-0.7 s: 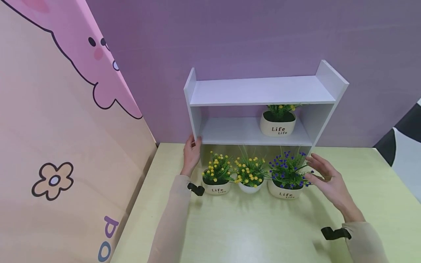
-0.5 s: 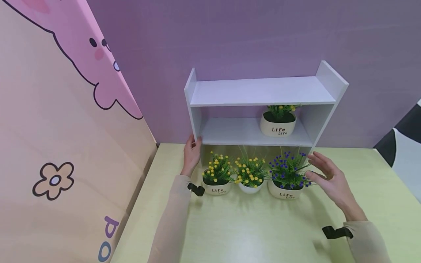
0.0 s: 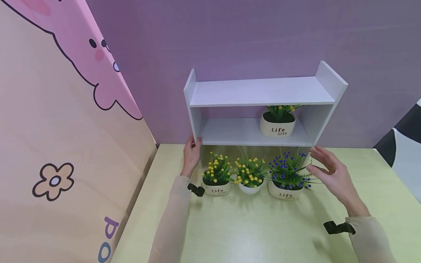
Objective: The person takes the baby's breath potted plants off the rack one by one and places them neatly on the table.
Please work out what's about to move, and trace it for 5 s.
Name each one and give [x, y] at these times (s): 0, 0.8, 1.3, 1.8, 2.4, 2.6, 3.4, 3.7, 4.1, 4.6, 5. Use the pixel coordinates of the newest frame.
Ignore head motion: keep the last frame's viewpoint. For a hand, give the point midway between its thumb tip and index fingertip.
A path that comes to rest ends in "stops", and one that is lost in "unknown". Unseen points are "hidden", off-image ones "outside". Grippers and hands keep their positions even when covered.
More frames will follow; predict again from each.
right hand: [316, 156] [317, 150] [316, 143] [314, 136] [308, 128] [305, 127] [297, 121] [294, 118] [290, 118] stops

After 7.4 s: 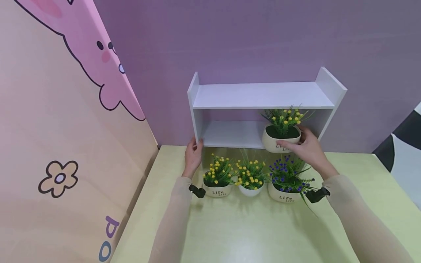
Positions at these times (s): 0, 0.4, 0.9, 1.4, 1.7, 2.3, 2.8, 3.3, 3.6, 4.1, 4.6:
yellow-flowered plant in oval cream pot: [282, 131] [286, 134] [291, 135] [296, 136] [299, 136] [304, 137] [310, 139] [317, 141] [322, 142] [329, 145] [336, 147]
right hand: [294, 132] [296, 136] [302, 137] [307, 138] [310, 138] [317, 139] [324, 141] [330, 145] [336, 146] [343, 150] [350, 153]

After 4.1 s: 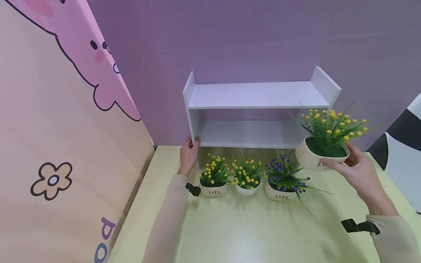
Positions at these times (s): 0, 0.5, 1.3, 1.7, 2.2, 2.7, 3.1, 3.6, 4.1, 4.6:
yellow-flowered plant in oval cream pot: [324, 144] [331, 146] [333, 153] [335, 156] [337, 159] [340, 162] [338, 167] [335, 170] [331, 174] [327, 179]
right hand: [337, 149] [344, 152] [345, 158] [346, 162] [348, 164] [351, 167] [350, 171] [347, 174] [343, 178] [338, 181]

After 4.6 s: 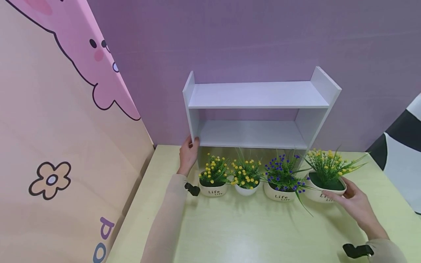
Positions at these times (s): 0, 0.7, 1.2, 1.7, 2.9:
right hand: [337, 181] [337, 186] [336, 187] [336, 189] [354, 179]

